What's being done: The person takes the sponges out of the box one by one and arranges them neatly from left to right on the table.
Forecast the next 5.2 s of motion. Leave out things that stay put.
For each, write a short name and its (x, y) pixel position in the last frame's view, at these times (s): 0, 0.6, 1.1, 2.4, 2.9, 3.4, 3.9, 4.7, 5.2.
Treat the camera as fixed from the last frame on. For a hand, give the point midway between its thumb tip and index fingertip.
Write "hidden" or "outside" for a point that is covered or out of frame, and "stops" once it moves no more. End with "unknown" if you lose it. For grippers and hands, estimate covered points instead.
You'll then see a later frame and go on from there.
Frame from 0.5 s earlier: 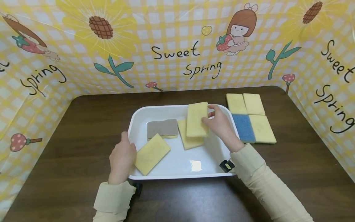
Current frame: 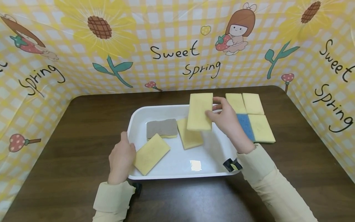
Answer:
yellow sponge: (200, 112) (211, 109) (225, 113) (263, 130) (262, 144) (256, 154) (256, 160) (254, 160) (253, 160)
right hand: (204, 105) (216, 102) (230, 105) (266, 124) (263, 138) (257, 146) (254, 152) (252, 153) (250, 152)

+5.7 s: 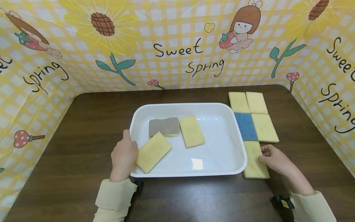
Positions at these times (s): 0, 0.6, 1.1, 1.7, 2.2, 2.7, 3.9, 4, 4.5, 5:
right hand: (253, 152) (253, 152) (254, 151) (257, 146) (258, 140) (253, 129) (224, 111) (222, 110) (213, 111) (204, 112)

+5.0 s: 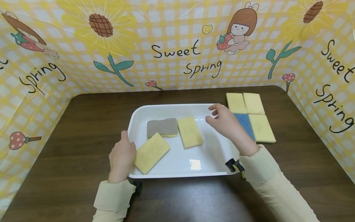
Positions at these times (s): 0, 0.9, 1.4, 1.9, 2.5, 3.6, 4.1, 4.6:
right hand: (202, 113) (193, 119) (192, 124) (191, 127) (189, 129) (189, 131) (189, 130) (189, 128)

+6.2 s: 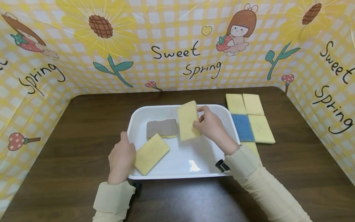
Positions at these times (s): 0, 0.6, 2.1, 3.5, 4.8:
yellow sponge: (189, 121) (192, 116) (223, 118) (255, 131) (277, 151)
right hand: (190, 116) (195, 112) (225, 116) (258, 128) (280, 148)

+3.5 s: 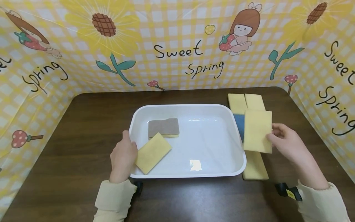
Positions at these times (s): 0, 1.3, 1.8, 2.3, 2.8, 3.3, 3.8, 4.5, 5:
yellow sponge: (258, 131) (278, 150) (279, 156) (279, 158) (275, 158) (274, 159) stops
right hand: (261, 129) (283, 148) (282, 155) (281, 158) (279, 158) (277, 159) stops

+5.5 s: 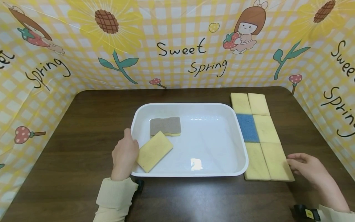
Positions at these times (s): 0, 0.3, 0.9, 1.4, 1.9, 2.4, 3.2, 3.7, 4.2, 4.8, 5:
right hand: (280, 156) (280, 151) (267, 138) (243, 130) (224, 126) (211, 122) (190, 115) (178, 117) (173, 118) (169, 121) (168, 121)

